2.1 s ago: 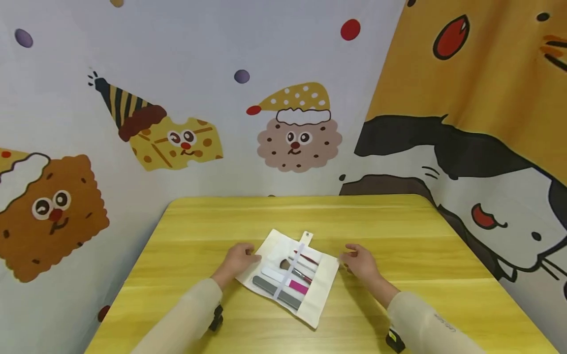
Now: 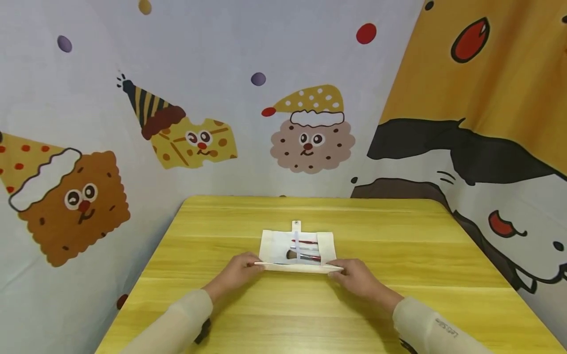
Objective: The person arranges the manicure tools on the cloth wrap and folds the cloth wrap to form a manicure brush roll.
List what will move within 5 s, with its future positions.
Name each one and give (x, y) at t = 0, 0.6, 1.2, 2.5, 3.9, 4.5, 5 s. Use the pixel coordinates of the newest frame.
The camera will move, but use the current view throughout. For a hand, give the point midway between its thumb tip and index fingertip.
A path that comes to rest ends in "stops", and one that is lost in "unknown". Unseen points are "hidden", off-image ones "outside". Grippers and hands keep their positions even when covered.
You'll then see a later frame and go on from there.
left hand: (265, 270) (262, 252) (279, 256) (280, 244) (297, 248) stops
right hand: (328, 272) (333, 248) (320, 254) (328, 250) (307, 240) stops

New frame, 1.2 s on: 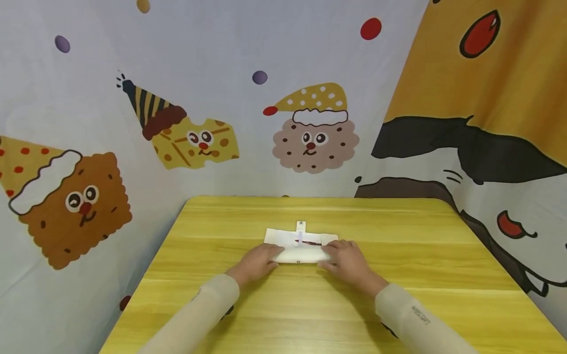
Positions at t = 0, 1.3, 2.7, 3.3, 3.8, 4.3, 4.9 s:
left hand: (282, 258) (282, 245) (300, 249) stops
right hand: (324, 255) (331, 251) (310, 241) (308, 242) (308, 242) (307, 243) (303, 247)

